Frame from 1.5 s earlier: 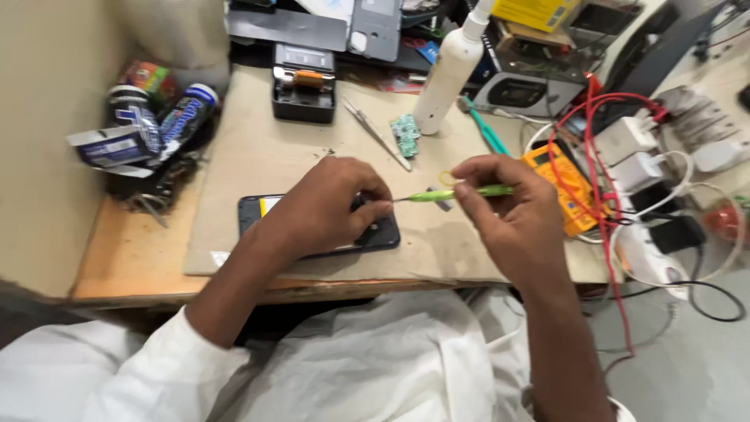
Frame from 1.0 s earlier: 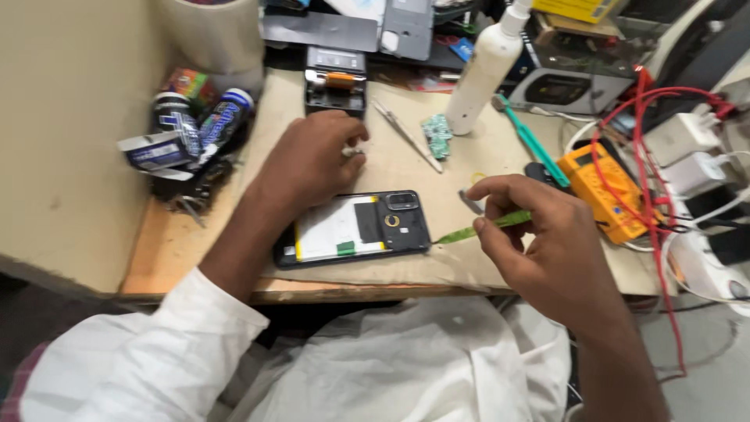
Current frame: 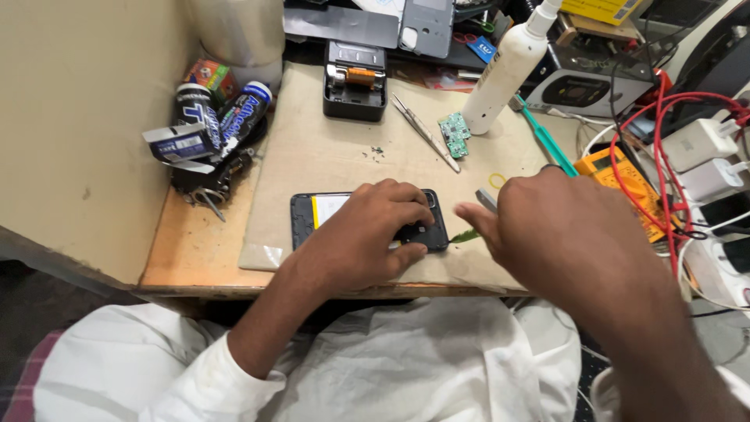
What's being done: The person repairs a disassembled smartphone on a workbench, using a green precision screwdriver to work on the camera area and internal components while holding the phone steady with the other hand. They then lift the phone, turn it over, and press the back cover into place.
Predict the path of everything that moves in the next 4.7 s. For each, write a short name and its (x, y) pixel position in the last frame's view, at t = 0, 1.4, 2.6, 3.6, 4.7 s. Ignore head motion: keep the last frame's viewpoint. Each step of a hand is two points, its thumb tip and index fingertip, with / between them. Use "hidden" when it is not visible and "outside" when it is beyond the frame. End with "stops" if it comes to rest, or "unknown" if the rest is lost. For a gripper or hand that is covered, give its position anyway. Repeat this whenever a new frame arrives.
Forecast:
green precision screwdriver: (468, 236) (468, 227) (505, 222) (497, 215) (481, 230)
left hand: (421, 258)/(428, 227) (413, 255)/(425, 205) (429, 263)/(440, 238) stops
right hand: (472, 221)/(530, 240) (471, 216)/(461, 190) (506, 226)/(503, 194) (496, 217)/(492, 194) (496, 211)/(542, 232)

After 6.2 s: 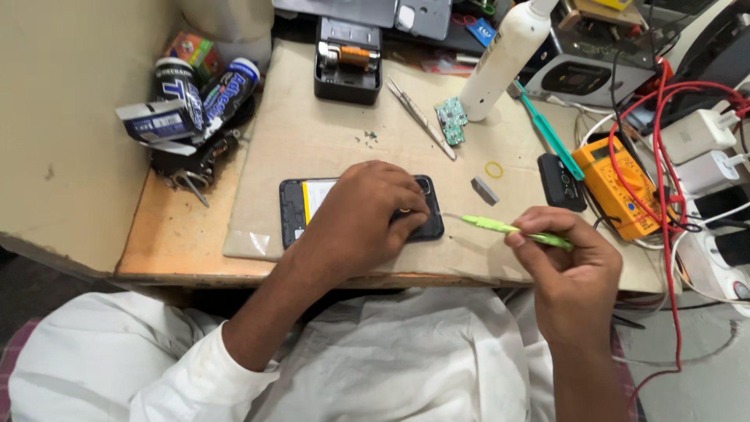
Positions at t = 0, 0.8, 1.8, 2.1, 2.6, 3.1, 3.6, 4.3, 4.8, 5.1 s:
green precision screwdriver: (511, 230) (501, 216) (393, 207) (416, 182) (402, 193) (439, 195) (459, 201) (491, 181) (484, 183) (475, 180)
left hand: (420, 222)/(419, 215) (388, 248)/(395, 195) (400, 252)/(403, 195) (402, 254)/(401, 203) (405, 254)/(403, 203) (403, 253)/(405, 219) (409, 230)/(404, 211) (352, 138)/(363, 113) (365, 225)/(356, 163) (366, 226)/(352, 185)
right hand: (516, 240)/(528, 229) (497, 218)/(504, 192) (425, 205)/(464, 205) (429, 202)/(443, 167) (443, 201)/(421, 159) (466, 200)/(458, 178) (487, 210)/(489, 187) (490, 193)/(498, 183) (480, 194)/(487, 186) (410, 242)/(438, 202)

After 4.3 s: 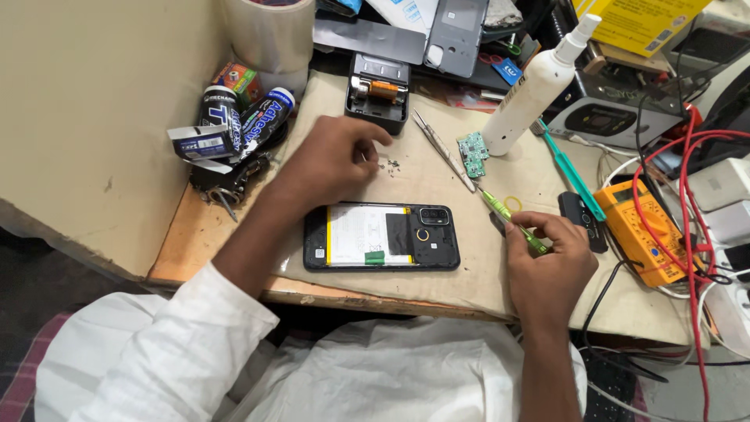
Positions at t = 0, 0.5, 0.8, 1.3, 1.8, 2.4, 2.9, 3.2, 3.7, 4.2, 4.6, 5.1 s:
black smartphone with exposed battery: (381, 237) (384, 236) (385, 241) (382, 235) (404, 239) (354, 265) (362, 268) (370, 271) (368, 275) (371, 277) (420, 279) (411, 262)
left hand: (376, 165)/(388, 142) (383, 250)/(379, 189) (384, 251)/(373, 211) (393, 237)/(388, 212) (401, 227)/(403, 215) (280, 217)/(412, 188) (287, 219)/(428, 194) (294, 225)/(411, 189) (295, 230)/(449, 215) (296, 229)/(467, 239) (408, 258)/(402, 207) (351, 230)/(428, 206)
right hand: (510, 228)/(519, 219) (500, 229)/(508, 221) (426, 271)/(457, 233) (432, 265)/(464, 229) (448, 275)/(441, 247) (348, 374)/(367, 339) (395, 372)/(416, 357) (403, 373)/(443, 345) (402, 381)/(454, 343) (404, 358)/(427, 311) (420, 353)/(427, 313) (423, 325)/(403, 300)

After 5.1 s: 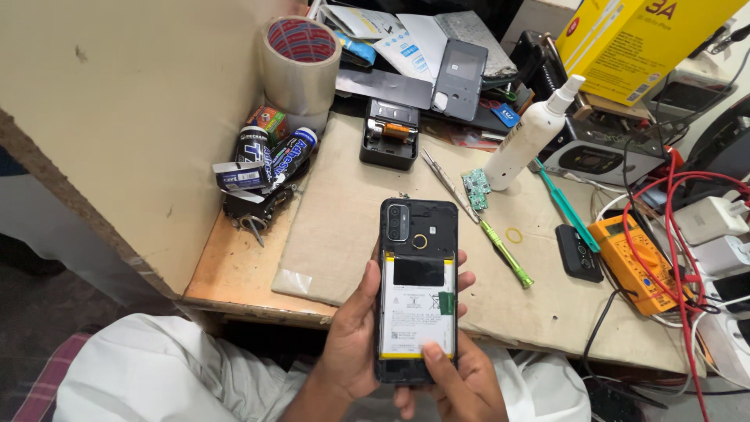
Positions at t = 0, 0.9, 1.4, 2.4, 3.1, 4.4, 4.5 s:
black smartphone with exposed battery: (417, 291) (395, 290) (335, 254) (357, 264) (365, 256) (426, 257) (426, 260)
small gray metal pry tool: hidden hidden hidden (507, 250) (515, 246) (456, 223) (450, 224)
left hand: (365, 259)/(435, 238) (338, 264)/(404, 233) (279, 237)/(327, 192) (337, 252)/(329, 197) (342, 240)/(320, 191) (401, 215)/(385, 191) (403, 214)/(388, 187)
right hand: (429, 352)/(409, 328) (510, 215)/(513, 213) (523, 245)/(523, 234) (504, 260)/(516, 255) (513, 257)/(527, 263) (450, 225)/(475, 205) (444, 226)/(469, 204)

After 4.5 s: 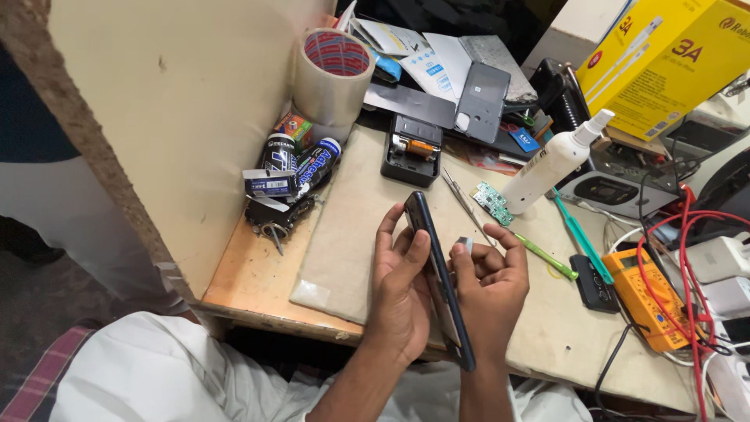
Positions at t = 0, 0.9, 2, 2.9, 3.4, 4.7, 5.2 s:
black smartphone with exposed battery: (441, 280) (452, 307) (468, 337) (480, 363) (479, 334) (409, 240) (411, 236)
small gray metal pry tool: (464, 245) (475, 256) (516, 304) (504, 292) (519, 260) hidden hidden
left hand: (422, 233)/(406, 203) (459, 279)/(418, 219) (497, 323)/(443, 244) (491, 317)/(481, 272) (509, 275)/(498, 250) (456, 233)/(425, 156) (451, 233)/(425, 155)
right hand: (458, 246)/(484, 226) (482, 274)/(494, 248) (519, 319)/(531, 304) (519, 302)/(514, 291) (534, 265)/(506, 251) (472, 222)/(468, 192) (466, 222)/(466, 196)

